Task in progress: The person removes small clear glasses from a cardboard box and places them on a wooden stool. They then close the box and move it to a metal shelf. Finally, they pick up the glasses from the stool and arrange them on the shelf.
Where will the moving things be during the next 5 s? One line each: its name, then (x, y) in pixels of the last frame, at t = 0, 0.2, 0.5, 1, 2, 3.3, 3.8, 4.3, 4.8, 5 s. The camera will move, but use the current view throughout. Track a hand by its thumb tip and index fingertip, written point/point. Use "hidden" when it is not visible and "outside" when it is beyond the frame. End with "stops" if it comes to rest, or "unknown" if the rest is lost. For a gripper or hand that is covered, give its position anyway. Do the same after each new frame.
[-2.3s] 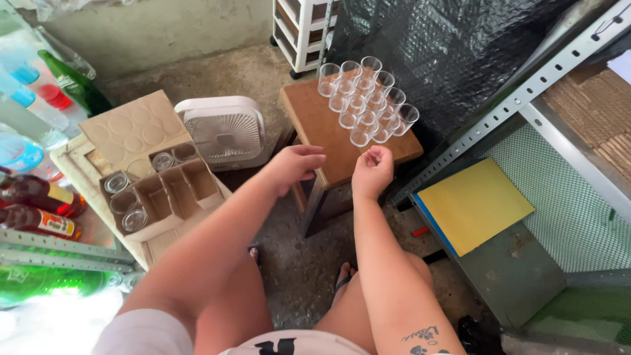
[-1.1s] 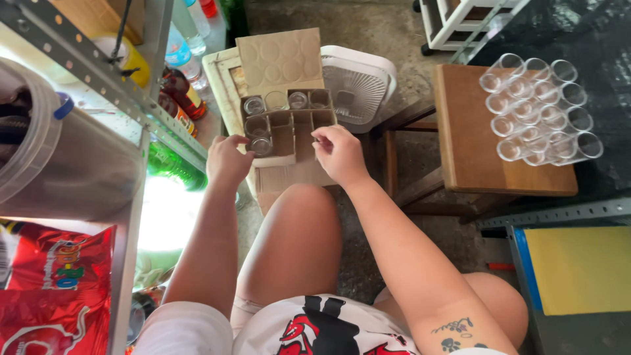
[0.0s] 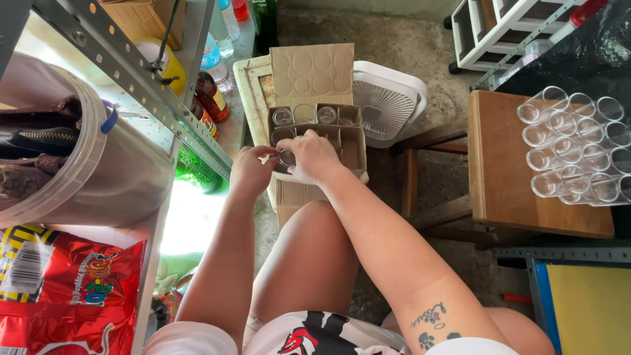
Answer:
small clear glass: (287, 157) (296, 152) (314, 142) (391, 137) (510, 110) (510, 96) (512, 104) stops
left hand: (275, 158)/(275, 152) (286, 147)/(282, 142) (318, 133)/(300, 145) (403, 149)/(376, 131) (511, 126)/(505, 101) (507, 113)/(501, 89) (496, 117)/(485, 87) (380, 130)/(373, 114) (279, 152)/(268, 133) (273, 156)/(264, 134)
right hand: (290, 171)/(279, 148) (295, 163)/(288, 137) (318, 160)/(325, 132) (390, 150)/(406, 142) (496, 130)/(517, 120) (490, 125)/(517, 109) (497, 127)/(518, 117) (427, 144)/(433, 138) (346, 159)/(346, 154) (323, 154)/(323, 144)

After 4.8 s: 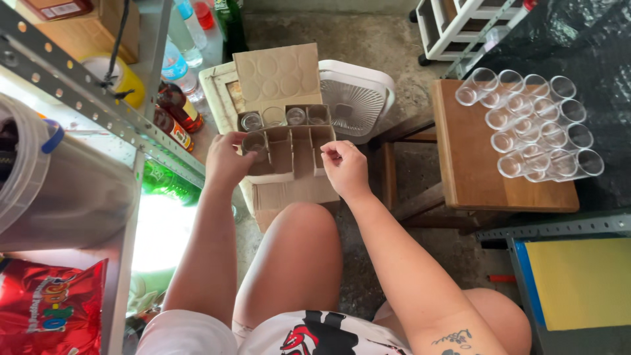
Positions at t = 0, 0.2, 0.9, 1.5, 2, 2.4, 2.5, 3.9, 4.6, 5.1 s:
small clear glass: (255, 149) (255, 149) (257, 147) (266, 127) (356, 122) (445, 123) (455, 123) (489, 114) stops
left hand: (258, 155)/(244, 137) (252, 159)/(241, 138) (254, 160)/(246, 140) (263, 142)/(254, 117) (348, 137)/(341, 108) (441, 135)/(437, 106) (451, 134)/(447, 110) (494, 123)/(481, 106) (491, 124)/(478, 107) (456, 136)/(451, 124)
right hand: (324, 155)/(323, 150) (301, 153)/(300, 142) (268, 160)/(267, 136) (268, 144)/(275, 119) (355, 137)/(370, 111) (437, 140)/(467, 114) (446, 139)/(477, 116) (478, 128)/(506, 121) (474, 129)/(503, 122) (453, 134)/(474, 123)

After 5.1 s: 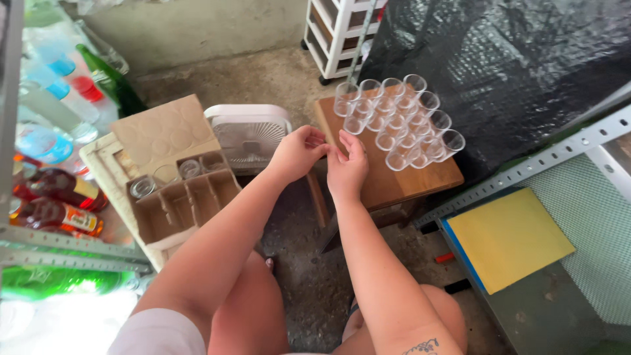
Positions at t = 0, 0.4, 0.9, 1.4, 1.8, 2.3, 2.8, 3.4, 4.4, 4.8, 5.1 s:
small clear glass: (210, 161) (210, 161) (210, 161) (210, 161) (214, 156) (203, 152) (220, 140) (330, 135) (368, 134) stops
left hand: (329, 149)/(323, 139) (235, 179)/(232, 170) (195, 168)/(190, 161) (203, 167)/(201, 158) (211, 169)/(205, 156) (204, 167)/(194, 146) (220, 153)/(210, 124) (323, 145)/(317, 122) (362, 140)/(356, 131) stops
right hand: (329, 146)/(342, 132) (280, 166)/(281, 160) (229, 173)/(228, 160) (226, 164)/(221, 149) (220, 169)/(222, 148) (208, 166)/(212, 141) (222, 155)/(237, 122) (317, 148)/(351, 128) (355, 153)/(382, 134) stops

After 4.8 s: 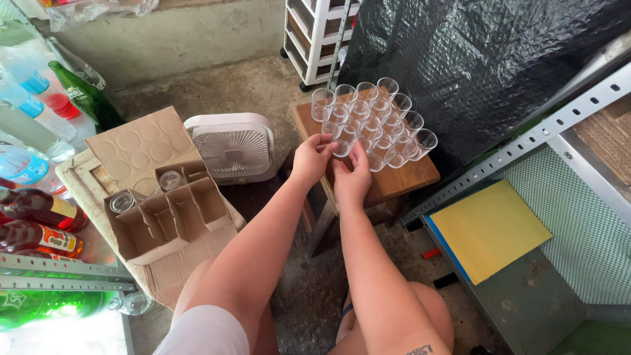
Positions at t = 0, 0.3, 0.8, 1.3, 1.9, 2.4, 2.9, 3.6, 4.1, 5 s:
left hand: (338, 144)/(334, 138) (338, 143)/(333, 137) (341, 144)/(334, 137) (338, 152)/(333, 145) (264, 161)/(262, 154) (182, 186)/(181, 178) (136, 201)/(134, 198) (150, 195)/(146, 191) (161, 186)/(167, 187) (164, 183)/(165, 186)
right hand: (332, 161)/(355, 140) (332, 162)/(356, 141) (333, 163)/(357, 145) (333, 162)/(340, 163) (316, 171)/(320, 168) (303, 176)/(306, 173) (246, 174)/(249, 168) (182, 180)/(179, 174) (177, 191)/(169, 179) (182, 195)/(170, 179)

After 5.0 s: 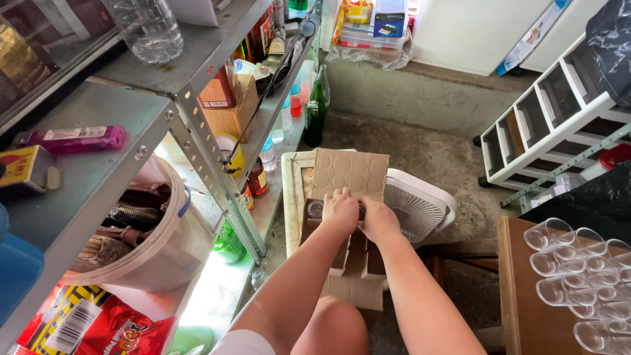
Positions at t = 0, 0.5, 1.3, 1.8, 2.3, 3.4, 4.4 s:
small clear glass: (361, 211) (364, 209) (388, 202) (420, 220) (489, 248) (577, 315) (579, 328)
left hand: (358, 209)/(354, 210) (363, 220)/(358, 201) (390, 201)/(389, 201) (426, 235)/(405, 203) (483, 253)/(466, 220) (561, 324)/(555, 292) (565, 325)/(552, 290)
right hand: (360, 225)/(359, 206) (363, 222)/(362, 198) (388, 215)/(410, 194) (411, 230)/(431, 212) (470, 253)/(502, 244) (554, 317)/(577, 318) (546, 314)/(574, 318)

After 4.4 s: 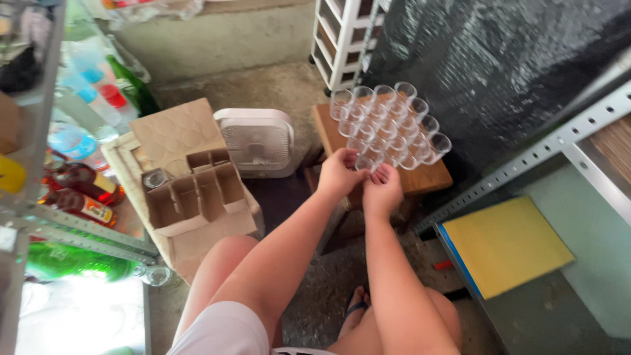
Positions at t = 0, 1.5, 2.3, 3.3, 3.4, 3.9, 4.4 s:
small clear glass: (176, 169) (176, 169) (176, 169) (187, 178) (187, 177) (189, 179) (170, 167)
left hand: (368, 173)/(356, 153) (166, 192)/(164, 185) (158, 195)/(152, 190) (183, 185)/(182, 175) (184, 186)/(181, 174) (190, 191)/(181, 174) (177, 181)/(165, 158)
right hand: (365, 173)/(380, 165) (258, 176)/(262, 171) (208, 179)/(206, 171) (199, 183)/(186, 169) (199, 184)/(187, 167) (196, 188)/(187, 169) (176, 181)/(179, 154)

